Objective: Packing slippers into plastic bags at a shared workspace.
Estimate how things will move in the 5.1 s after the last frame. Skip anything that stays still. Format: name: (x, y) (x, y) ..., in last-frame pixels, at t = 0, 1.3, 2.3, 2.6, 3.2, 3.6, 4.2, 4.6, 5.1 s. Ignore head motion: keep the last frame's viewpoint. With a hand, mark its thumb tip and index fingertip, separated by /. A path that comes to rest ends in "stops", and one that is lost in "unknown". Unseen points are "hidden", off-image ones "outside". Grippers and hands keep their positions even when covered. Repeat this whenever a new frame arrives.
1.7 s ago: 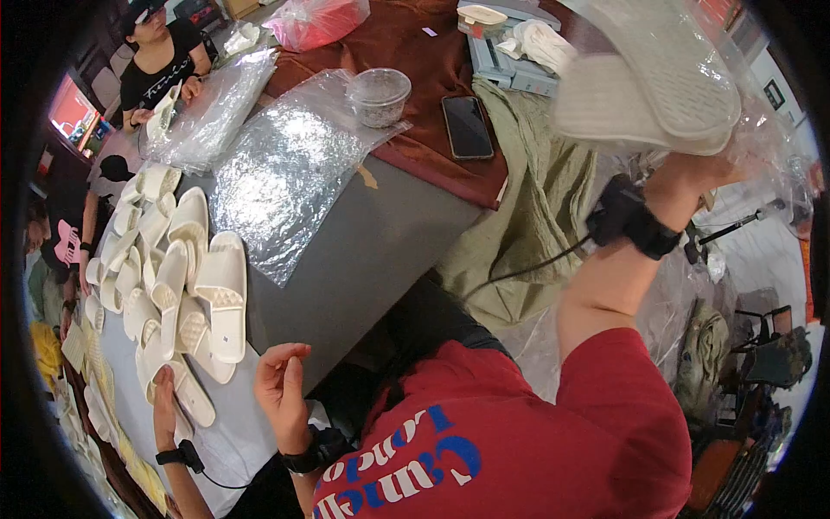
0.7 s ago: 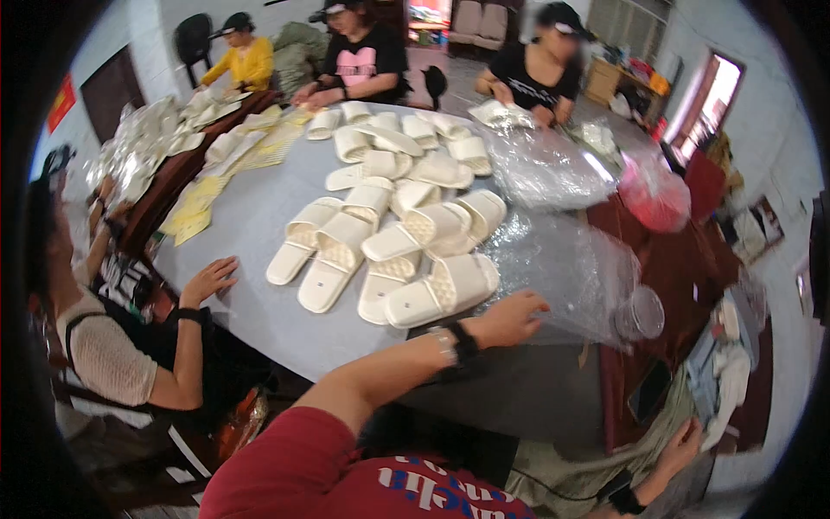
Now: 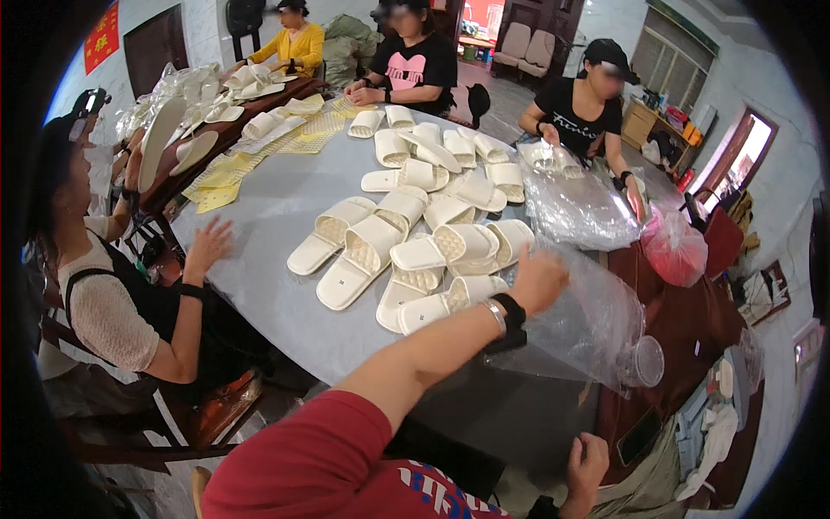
clear plastic bag: (577, 309) (493, 334) (437, 316) (445, 319) (562, 346) (565, 349) (568, 342) (548, 331) (498, 358)
pair of white slippers: (449, 275) (449, 275) (449, 275) (449, 275) (449, 275) (451, 275) (474, 266) (446, 369) (489, 331)
left hand: (562, 280)/(559, 280) (359, 288)/(352, 274) (398, 400)/(420, 396) (401, 373)/(411, 370) (478, 305)/(492, 243) (452, 305)/(459, 259) (460, 269)/(464, 254) (435, 375)/(449, 357) (489, 333)/(505, 309)
right hand: (582, 441)/(586, 438) (559, 400)/(564, 396) (497, 355)/(531, 338) (512, 352)/(521, 349) (586, 391)/(595, 388) (597, 384)/(602, 367) (576, 367)/(581, 365) (531, 349)/(535, 344) (404, 424)/(409, 406)

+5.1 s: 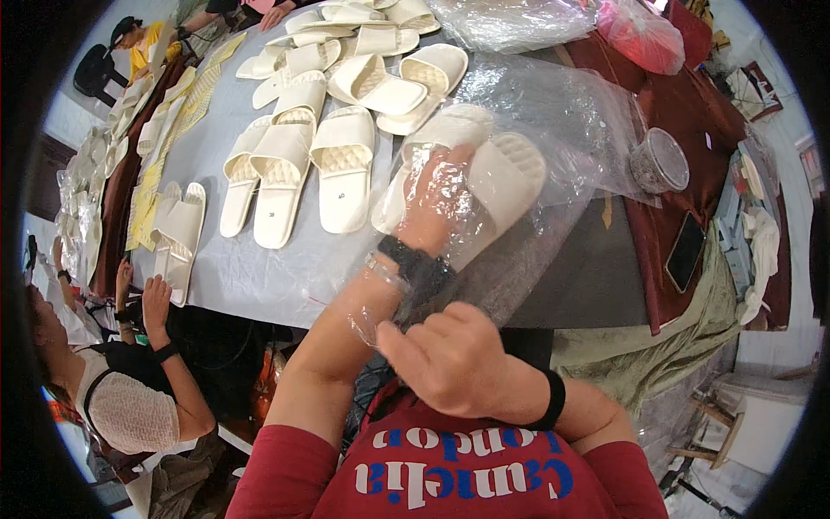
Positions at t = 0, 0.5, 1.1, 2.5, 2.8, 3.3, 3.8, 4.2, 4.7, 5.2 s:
clear plastic bag: (473, 214) (463, 239) (453, 214) (682, 356) hidden hidden hidden hidden hidden hidden
clear plastic bag: (571, 110) (571, 110) (571, 110) (571, 110) (571, 110) (571, 110) (545, 121) (549, 113) (307, 193) (210, 260)
left hand: (463, 184)/(470, 147) (377, 299)/(372, 268) (341, 288)/(337, 282) (401, 291)/(396, 286) (380, 270)/(374, 263) (489, 156)/(481, 147) (486, 148)/(464, 138) (498, 123)/(490, 124) (337, 173)/(350, 182) (252, 212)/(294, 171)
right hand: (395, 354)/(387, 331) (485, 174)/(475, 148) (465, 176)/(466, 163) (665, 361)/(662, 363) (654, 364)/(653, 364) (722, 323)/(726, 320) (655, 238)/(662, 228) (630, 186)/(645, 150) (613, 171)/(627, 132) (480, 283)/(478, 244)

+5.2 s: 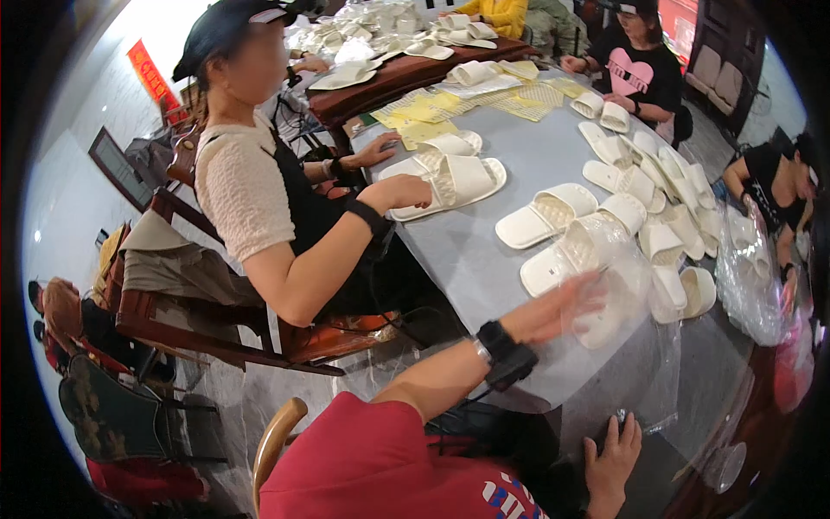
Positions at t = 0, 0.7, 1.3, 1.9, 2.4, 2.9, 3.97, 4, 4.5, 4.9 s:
clear plastic bag: (616, 324) (614, 332) (621, 342) (710, 376) (685, 404) (662, 404) (683, 420) (683, 422) (651, 423) (615, 410)
pair of white slippers: (560, 234) (560, 234) (560, 234) (560, 234) (556, 233) (549, 269) (616, 379) (620, 381) (650, 395) (647, 398)
left hand: (559, 264)/(599, 272) (567, 307)/(567, 313) (591, 360)/(592, 363) (643, 332)/(646, 328) (561, 220)/(558, 211) (536, 253)/(535, 246) (598, 382)/(614, 380) (601, 385)/(617, 382) (642, 400)/(656, 380) (559, 336)/(564, 324)
right hand: (591, 445)/(617, 423) (599, 445)/(617, 432) (621, 442)/(633, 430) (636, 471)/(640, 469) (647, 465)/(653, 463) (673, 443)/(676, 442) (617, 432)/(620, 427) (611, 433)/(614, 427) (578, 450)/(592, 451) (635, 440)/(649, 427)

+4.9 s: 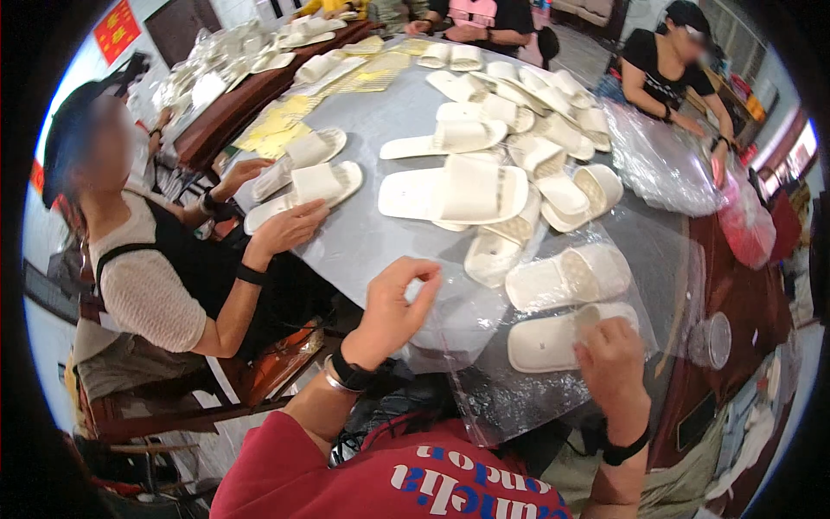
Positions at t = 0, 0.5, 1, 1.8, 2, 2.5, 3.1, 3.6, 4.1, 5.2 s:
clear plastic bag: (545, 331) (553, 318) (556, 319) (571, 330) (571, 331) (571, 346) hidden (664, 507) hidden hidden
pair of white slippers: (571, 308) (561, 306) (567, 307) (574, 331) (577, 331) (594, 349) hidden hidden hidden hidden
clear plastic bag: (664, 279) (664, 279) (664, 279) (664, 279) (664, 279) (664, 279) (664, 279) (664, 279) (664, 279) (611, 363)
left hand: (437, 284)/(436, 271) (490, 343)/(509, 304) (460, 300)/(451, 268) (514, 428)/(517, 417) (507, 432)/(513, 420) (463, 332)/(464, 334) (504, 346)/(499, 348) (508, 351)/(506, 350) (530, 379)/(531, 369) (460, 373)/(462, 364)
right hand: (579, 353)/(588, 335) (489, 442)/(491, 399) (512, 406)/(519, 383) (513, 393)/(518, 363) (514, 390)/(516, 367) (522, 404)/(530, 400) unknown

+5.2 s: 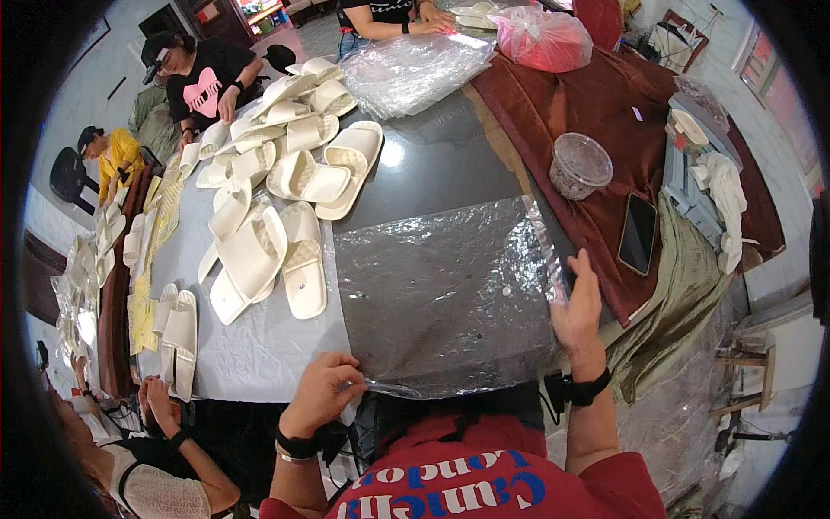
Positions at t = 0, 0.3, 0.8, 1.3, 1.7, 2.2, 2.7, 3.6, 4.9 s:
clear plastic bag: (447, 298) (448, 297) (464, 255) (450, 254) (425, 256) (428, 228) (435, 234) (433, 228) (449, 257)
pair of white slippers: (240, 253) (240, 253) (240, 253) (240, 253) (240, 253) (240, 253) (261, 236) (336, 357) (425, 266)
left hand: (364, 392)/(358, 385) (350, 346)/(351, 342) (442, 346)/(438, 304) (428, 317)/(427, 289) (402, 288)/(398, 281) (219, 259)/(211, 248) (251, 233)/(241, 233) (337, 359)/(340, 331) (400, 280)/(402, 263)
right hand: (553, 289)/(579, 250) (551, 306)/(547, 291) (476, 354)/(476, 345) (466, 351)/(468, 327) (515, 318)/(515, 315) (478, 321)/(488, 284) (479, 305)/(487, 280) (452, 296)/(457, 298) (407, 371)/(414, 367)

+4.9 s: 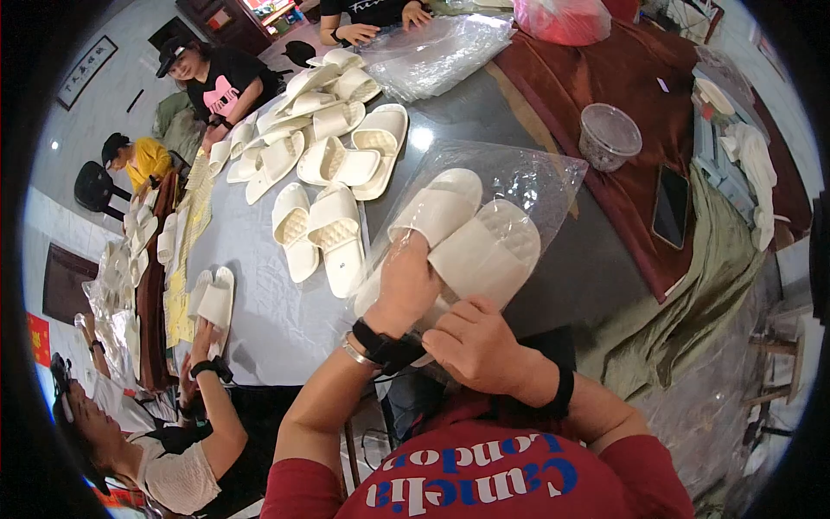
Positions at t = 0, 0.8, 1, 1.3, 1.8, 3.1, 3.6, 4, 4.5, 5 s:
clear plastic bag: (473, 234) (438, 252) (452, 249) (455, 263) (463, 277) (777, 306) (655, 384) hidden hidden hidden
pair of white slippers: (454, 247) (437, 240) (459, 238) (448, 251) (459, 265) (776, 289) hidden hidden hidden hidden
left hand: (429, 262)/(430, 244) (419, 321)/(404, 293) (392, 330)/(384, 311) (396, 329)/(380, 293) (438, 365)/(440, 350) (457, 349)/(463, 343) (454, 350)/(461, 344) (450, 349)/(454, 342) (466, 345)/(471, 335) (344, 259)/(323, 238)
right hand: (435, 352)/(443, 348) (475, 350)/(465, 328) (500, 341)/(494, 331) (519, 359)/(519, 344) (475, 380)/(467, 330) (785, 379)/(785, 375) (670, 376)/(675, 369) (663, 331)/(660, 323) (697, 299)/(705, 295) (600, 274)/(609, 253)

